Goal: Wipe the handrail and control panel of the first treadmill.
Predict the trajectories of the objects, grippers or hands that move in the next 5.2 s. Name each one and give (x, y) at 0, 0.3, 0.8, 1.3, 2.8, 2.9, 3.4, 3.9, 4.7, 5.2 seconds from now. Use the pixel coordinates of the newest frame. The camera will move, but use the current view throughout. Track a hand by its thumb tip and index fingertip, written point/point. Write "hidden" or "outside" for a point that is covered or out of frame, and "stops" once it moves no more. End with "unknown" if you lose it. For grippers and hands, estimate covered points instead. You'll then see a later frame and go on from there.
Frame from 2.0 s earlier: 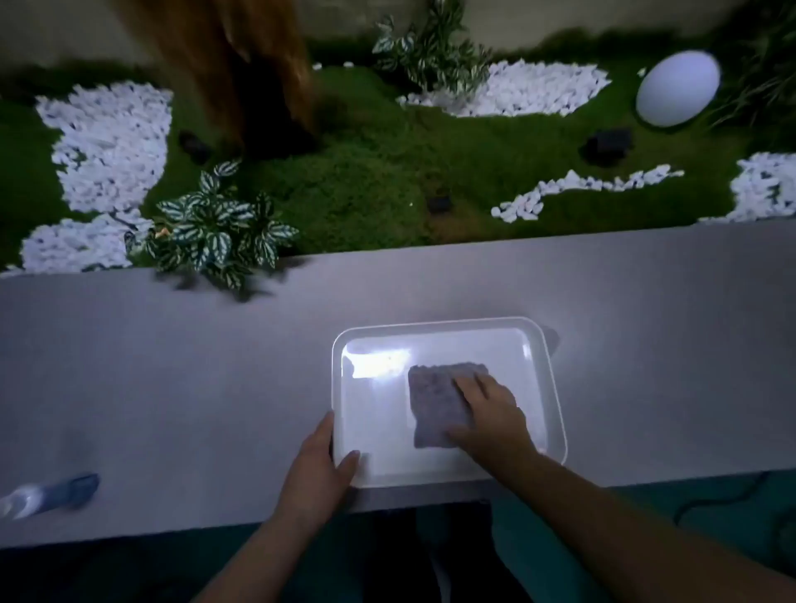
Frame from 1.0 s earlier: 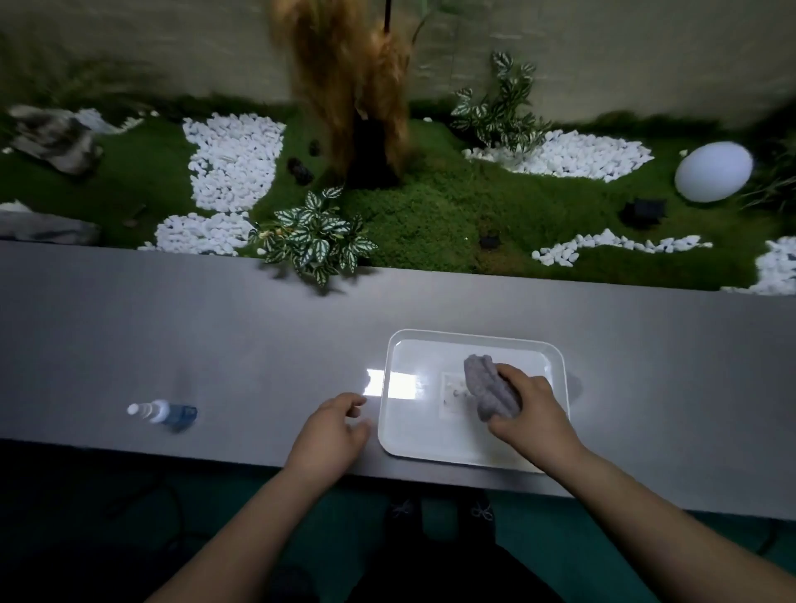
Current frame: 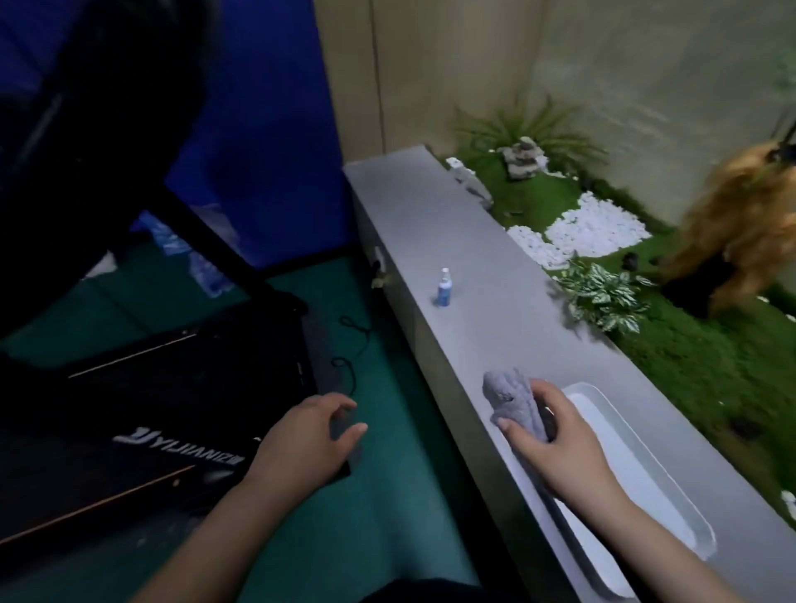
gray rag: (514, 403) (370, 418) (81, 473) outside outside outside outside outside outside outside
left hand: (365, 423)/(359, 400) (237, 472)/(235, 445) outside outside outside outside outside outside outside outside
right hand: (499, 425)/(508, 391) (359, 446)/(359, 403) (54, 505)/(85, 447) outside outside outside outside outside outside outside

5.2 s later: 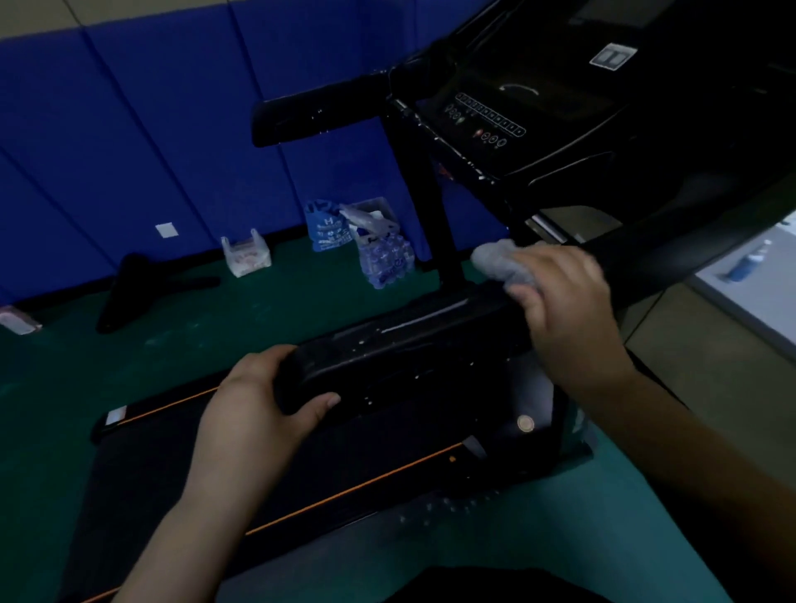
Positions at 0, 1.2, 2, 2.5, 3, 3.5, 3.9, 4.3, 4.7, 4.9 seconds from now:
gray rag: (499, 262) (425, 293) (363, 321) (395, 374) (432, 380) (423, 387) (451, 377) (492, 362) (553, 329) (575, 298)
left hand: (333, 397)/(296, 346) (331, 397)/(297, 350) (319, 417)/(301, 357) (328, 383)/(334, 336) (354, 373)/(358, 333) (346, 374)/(356, 330) (362, 375)/(367, 322) (382, 372)/(388, 316) stops
right hand: (516, 278)/(507, 261) (446, 323)/(435, 290) (362, 363)/(370, 315) (389, 396)/(413, 362) (431, 375)/(481, 353) (421, 384)/(448, 362) (452, 374)/(491, 349) (497, 357)/(534, 335) (549, 330)/(587, 309) (562, 316)/(600, 279)

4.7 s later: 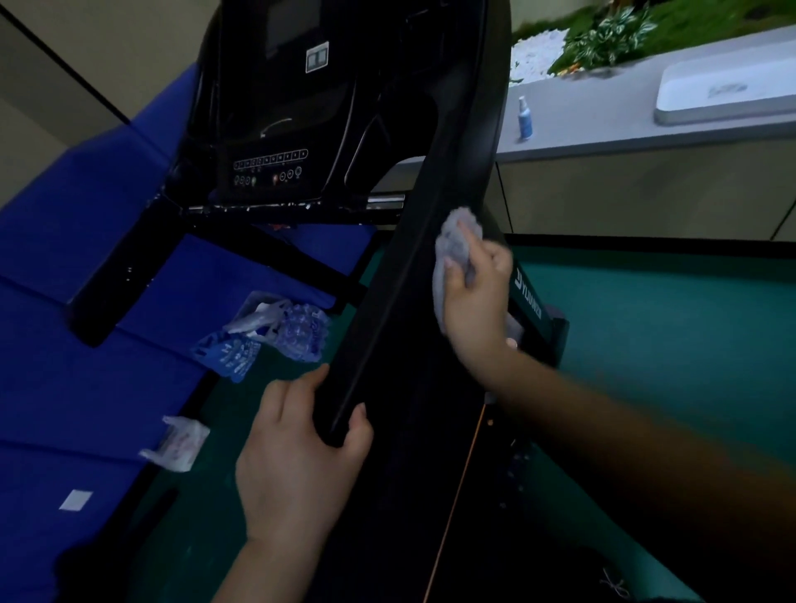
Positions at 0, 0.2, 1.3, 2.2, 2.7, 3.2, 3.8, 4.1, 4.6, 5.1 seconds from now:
gray rag: (451, 259) (443, 225) (397, 391) (388, 430) (299, 502) (247, 529) (275, 469) (279, 495) (288, 478) (300, 431)
left hand: (365, 404)/(329, 365) (365, 402)/(330, 366) (344, 464)/(310, 394) (322, 491)/(309, 420) (223, 550)/(242, 497) (202, 500)/(193, 476) (287, 488)/(275, 452) (283, 510)/(266, 479) (268, 475)/(275, 447) (296, 442)/(299, 412)
right hand: (449, 261)/(458, 225) (448, 244)/(445, 199) (393, 394)/(392, 348) (383, 433)/(392, 392) (298, 522)/(302, 468) (333, 439)/(315, 412) (308, 418)/(312, 395) (312, 416)/(315, 393) (320, 412)/(348, 345) (303, 391)/(365, 331)

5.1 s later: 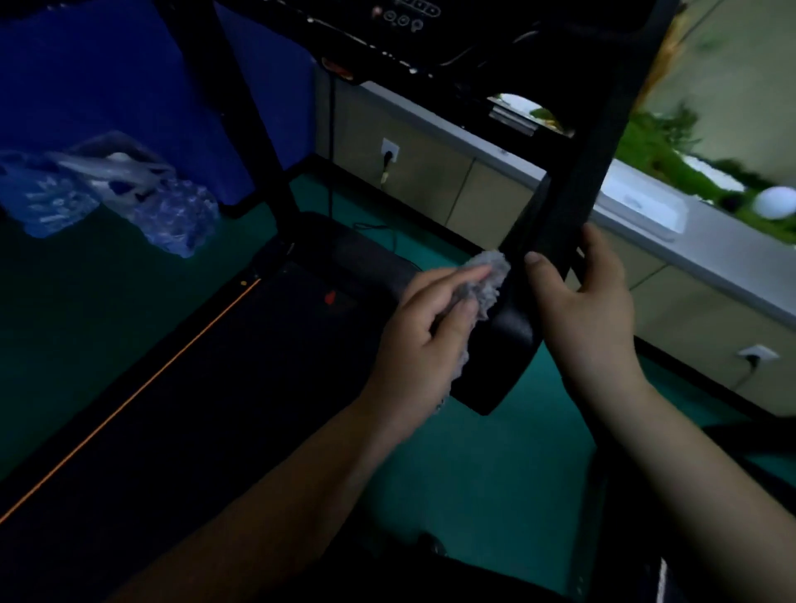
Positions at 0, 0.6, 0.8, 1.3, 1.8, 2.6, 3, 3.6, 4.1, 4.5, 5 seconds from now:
gray rag: (476, 292) (479, 264) (479, 269) (518, 224) (541, 185) (507, 219) (510, 215) (480, 263) (481, 330) (462, 354) (484, 291)
left hand: (463, 303)/(485, 272) (476, 278)/(488, 249) (468, 294)/(486, 260) (499, 242)/(519, 214) (529, 196)/(544, 173) (503, 228)/(518, 211) (507, 225)/(518, 217) (474, 274)/(491, 260) (479, 341)/(485, 285) (454, 343)/(460, 295) (481, 278)/(502, 251)
right hand: (532, 248)/(560, 223) (542, 242)/(560, 210) (551, 235)/(563, 204) (560, 220)/(575, 190) (552, 213)/(581, 195) (554, 216)/(584, 195) (559, 218)/(584, 193) (561, 216)/(583, 193) (556, 210)/(585, 197) (557, 214)/(593, 197) (544, 209)/(583, 194)

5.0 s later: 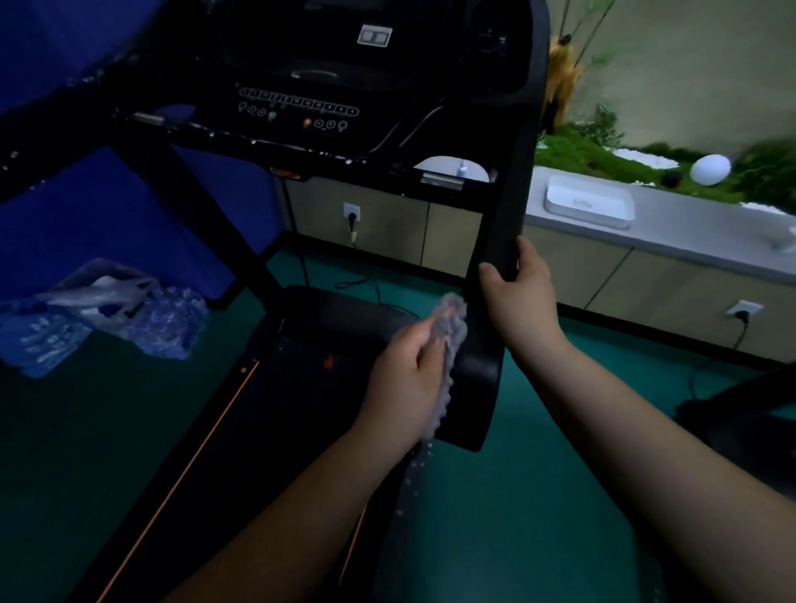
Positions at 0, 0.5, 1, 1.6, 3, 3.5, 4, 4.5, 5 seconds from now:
gray rag: (446, 342) (453, 335) (462, 292) (382, 161) (484, 199) (480, 202) (467, 160) (497, 169) (449, 185)
left hand: (440, 333)/(452, 305) (450, 330)/(460, 300) (454, 298)/(471, 270) (370, 190)/(391, 155) (471, 216)/(486, 181) (471, 211)/(486, 177) (469, 143)/(458, 149) (497, 149)/(491, 164) (443, 183)/(459, 164)
right hand: (478, 259)/(509, 236) (476, 267)/(521, 234) (478, 268)/(520, 233) (487, 210)/(533, 182) (487, 208)/(530, 187) stops

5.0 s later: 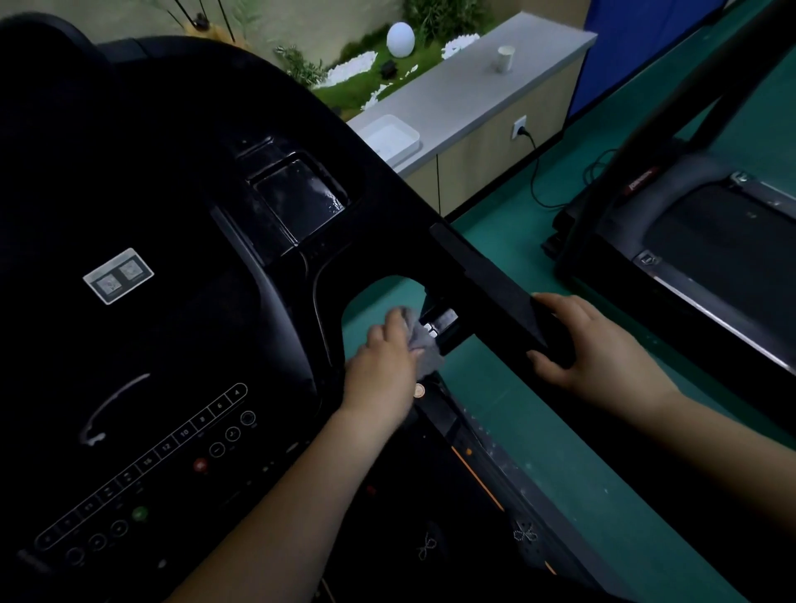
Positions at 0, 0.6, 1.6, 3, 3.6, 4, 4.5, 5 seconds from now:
gray rag: (419, 339) (370, 362) (306, 260) (223, 246) (261, 195) (243, 140) (300, 180) (185, 54)
left hand: (415, 346)/(397, 307) (374, 406)/(382, 349) (331, 282)/(305, 231) (258, 247)/(220, 205) (264, 208)/(269, 177) (271, 151)/(220, 108) (306, 195)/(318, 156) (182, 57)/(143, 18)
right hand: (528, 356)/(532, 295) (528, 355)/(532, 294) (529, 353)/(532, 295) (402, 224)/(409, 183) (372, 191)/(385, 161) stops

